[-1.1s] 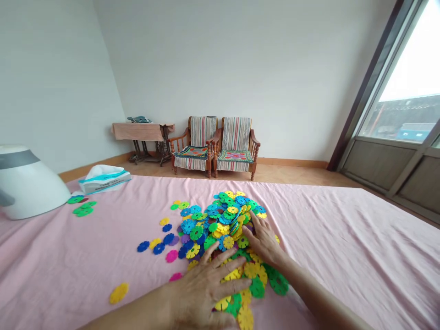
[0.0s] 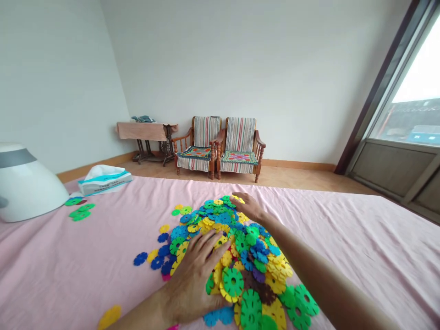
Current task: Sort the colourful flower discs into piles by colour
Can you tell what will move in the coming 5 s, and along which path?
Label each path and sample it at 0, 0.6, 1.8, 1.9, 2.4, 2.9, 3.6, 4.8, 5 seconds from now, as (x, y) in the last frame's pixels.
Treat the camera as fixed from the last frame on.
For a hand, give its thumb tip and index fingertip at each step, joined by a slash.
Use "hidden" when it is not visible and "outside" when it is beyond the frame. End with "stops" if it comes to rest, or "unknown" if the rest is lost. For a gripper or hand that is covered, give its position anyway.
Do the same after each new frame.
heap of colourful flower discs: (232, 257) (231, 258) (222, 255) (222, 253) (226, 258) (226, 258) (218, 254) stops
blue flower disc: hidden hidden hidden hidden (265, 224) (268, 223) (276, 218) (280, 218) (291, 219)
left hand: (231, 308)/(232, 244) (232, 317)/(233, 245) outside/(242, 259) outside/(242, 258) (232, 329)/(239, 256) outside/(236, 256) (206, 268)/(214, 239) (160, 303)/(164, 285) (256, 274)/(259, 269)
right hand: (230, 199)/(231, 196) (228, 216)/(224, 211) (260, 310)/(263, 245) (242, 297)/(248, 242) (270, 225)/(264, 217) (270, 223)/(270, 221) (279, 217)/(278, 218) (281, 217)/(280, 218) (293, 216)/(292, 217)

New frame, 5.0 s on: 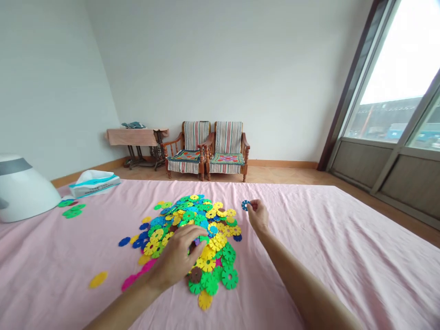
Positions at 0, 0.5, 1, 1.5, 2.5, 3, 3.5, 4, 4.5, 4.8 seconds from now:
blue flower disc: (245, 205) (284, 218) (300, 235) (300, 235) (300, 235) (300, 235) (300, 233) (254, 241) stops
left hand: (203, 240)/(208, 237) (230, 248)/(229, 250) (209, 226)/(215, 228) (193, 220)/(201, 219) (200, 222)/(202, 220) (200, 222)/(203, 219) (204, 223)/(202, 220) stops
right hand: (249, 203)/(250, 205) (284, 213)/(285, 217) (287, 214)/(288, 217) (206, 223)/(207, 216) (228, 215)/(229, 218) (243, 218)/(242, 218) (305, 240)/(304, 233) (250, 227)/(247, 231) (235, 214)/(232, 209) (236, 214)/(236, 211)

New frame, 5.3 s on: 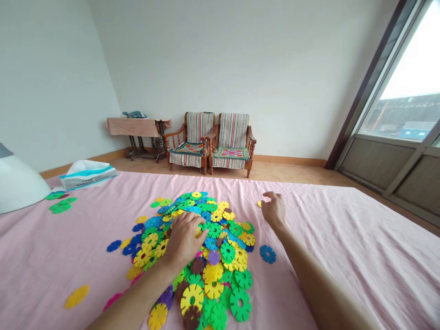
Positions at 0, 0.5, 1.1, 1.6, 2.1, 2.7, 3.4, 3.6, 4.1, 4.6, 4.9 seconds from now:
heap of colourful flower discs: (196, 254) (196, 254) (196, 254) (189, 246) (187, 241) (182, 236) (182, 240) (178, 238) stops
yellow flower disc: hidden (229, 214) (237, 206) (268, 206) (270, 208) (271, 208) (271, 209) (270, 208) (264, 204) stops
left hand: (206, 229)/(206, 225) (206, 229)/(207, 225) (215, 231)/(216, 229) (254, 296)/(254, 286) (210, 242)/(217, 240) (248, 239)/(251, 239) (244, 277)/(252, 256) (220, 253)/(232, 241) stops
right hand: (261, 202)/(259, 198) (227, 221)/(225, 211) (242, 205)/(239, 208) (273, 205)/(269, 208) (274, 207)/(270, 210) (274, 206)/(272, 209) (274, 205)/(274, 209) (275, 205)/(274, 209) (267, 198)/(266, 202) (231, 240)/(229, 236) (235, 237)/(233, 240)

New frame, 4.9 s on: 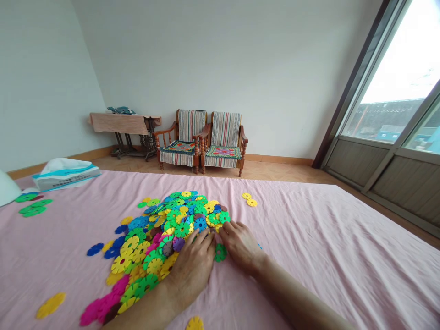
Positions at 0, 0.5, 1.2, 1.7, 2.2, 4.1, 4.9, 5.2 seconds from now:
blue flower disc: (255, 250) (255, 250) (255, 250) (255, 250) (255, 250) (255, 250) (241, 238) (241, 239)
yellow flower disc: (220, 231) (220, 228) (227, 231) (229, 230) (252, 204) stops
green flower disc: (224, 217) (224, 217) (224, 217) (224, 217) (224, 217) (276, 230) stops
left hand: (210, 253)/(220, 242) (212, 255)/(220, 242) (211, 254)/(219, 243) (210, 253)/(219, 243) (212, 255)/(219, 244) (212, 254)/(219, 245) (201, 234)/(204, 222) (192, 231)/(203, 223)
right hand: (223, 236)/(221, 239) (260, 201)/(255, 204) (227, 237)/(226, 233) (229, 238)/(232, 227) (255, 206)/(254, 207) (270, 224)/(270, 227) (244, 238)/(237, 240) (224, 232)/(219, 230)

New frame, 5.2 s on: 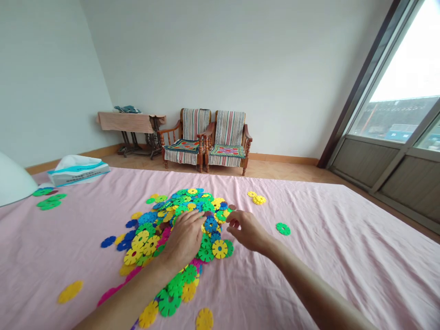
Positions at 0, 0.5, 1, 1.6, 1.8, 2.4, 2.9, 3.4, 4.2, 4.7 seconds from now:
blue flower disc: (248, 235) (249, 236) (249, 238) (253, 243) (255, 245) (261, 252) stops
blue flower disc: (211, 224) (214, 225) (246, 234) (270, 199) (267, 204) (257, 241) hidden hidden (257, 247) (257, 247)
yellow flower disc: (219, 248) (219, 248) (219, 248) (219, 248) (219, 248) (219, 248) (219, 248) (229, 255) (254, 202) (254, 202)
left hand: (200, 226)/(210, 219) (202, 228)/(211, 220) (202, 229)/(211, 220) (202, 229)/(211, 221) (202, 229)/(210, 220) (202, 229)/(211, 220) (202, 229)/(210, 220) (203, 229)/(211, 220) (180, 206)/(184, 204) (177, 207)/(181, 209)
right hand: (231, 228)/(226, 226) (224, 224)/(222, 219) (252, 238)/(250, 232) (270, 194)/(271, 199) (266, 199)/(269, 203) (256, 238)/(256, 241) (237, 244)/(233, 237) (235, 256)/(233, 252) (244, 214)/(241, 216) (211, 266)/(207, 247)

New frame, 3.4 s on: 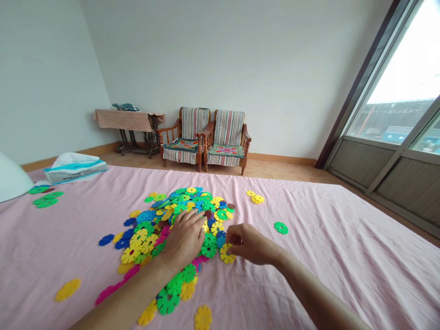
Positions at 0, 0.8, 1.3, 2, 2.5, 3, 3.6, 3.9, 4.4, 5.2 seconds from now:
yellow flower disc: (228, 253) (253, 201) stops
green flower disc: hidden (210, 243) (211, 246) (209, 245) (264, 214) (270, 218) (279, 222) stops
yellow flower disc: hidden hidden hidden hidden (220, 228) (220, 228) (220, 228) (221, 228) (229, 222) (255, 203)
left hand: (202, 227)/(210, 219) (179, 205)/(183, 203) (176, 206)/(180, 207) (178, 207)/(180, 208) (178, 207)/(180, 208) (192, 208)/(194, 203) (195, 219)/(202, 208) (199, 215)/(203, 208) (192, 317)/(218, 267) (203, 225)/(208, 223)
right hand: (233, 254)/(231, 250) (242, 213)/(240, 215) (210, 264)/(206, 246) (208, 253)/(208, 254) (267, 209)/(266, 219) (259, 209)/(259, 215) (221, 238)/(222, 228) (223, 233)/(222, 225) (233, 222)/(231, 224) (258, 205)/(257, 207)

